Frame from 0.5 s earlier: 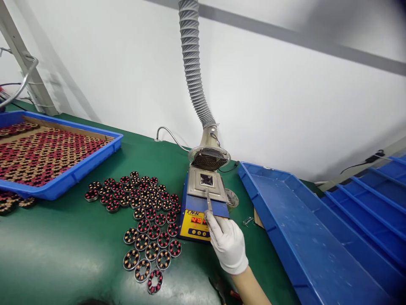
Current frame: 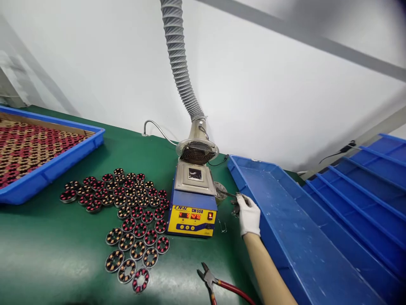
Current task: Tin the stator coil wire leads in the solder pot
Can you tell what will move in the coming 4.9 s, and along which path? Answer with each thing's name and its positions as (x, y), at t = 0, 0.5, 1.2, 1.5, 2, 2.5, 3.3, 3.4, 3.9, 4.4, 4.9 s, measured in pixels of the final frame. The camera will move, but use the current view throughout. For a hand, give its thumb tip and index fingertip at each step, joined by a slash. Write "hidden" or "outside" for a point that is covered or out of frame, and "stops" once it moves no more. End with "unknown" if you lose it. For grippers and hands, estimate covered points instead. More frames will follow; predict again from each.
black stator with red coils: (236, 206) (248, 218) (174, 238) (227, 245) (196, 269) (207, 283) (185, 242) (187, 237) (170, 232) (191, 246) (169, 251)
right hand: (237, 194)/(235, 194) (253, 200)/(255, 194) (200, 247)/(192, 212) (237, 276)/(227, 220) (206, 288)/(213, 259) (244, 246)/(229, 239) (195, 252)/(188, 211) (199, 246)/(191, 209) (181, 245)/(179, 217) (214, 235)/(197, 224) (189, 242)/(173, 229)

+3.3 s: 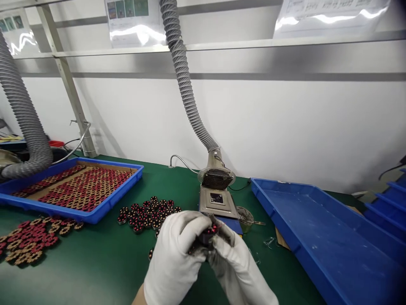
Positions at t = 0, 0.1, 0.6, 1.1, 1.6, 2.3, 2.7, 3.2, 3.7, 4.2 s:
black stator with red coils: (207, 233) (209, 231) (198, 229) (211, 234) (199, 239) (200, 233) (201, 239) (210, 231) (208, 240) (206, 241)
left hand: (202, 239)/(209, 224) (205, 242)/(212, 225) (194, 238)/(204, 227) (211, 254)/(211, 224) (189, 233)/(196, 228) (183, 232)/(192, 218) (175, 223)/(179, 220) (175, 227)/(182, 229) (181, 215)/(184, 212) (187, 223)/(186, 207)
right hand: (212, 234)/(208, 215) (215, 232)/(210, 215) (206, 235)/(203, 221) (225, 228)/(214, 222) (210, 234)/(200, 226) (212, 234)/(205, 221) (215, 241)/(206, 225) (202, 239)/(215, 219) (201, 244)/(217, 232) (203, 248)/(213, 237)

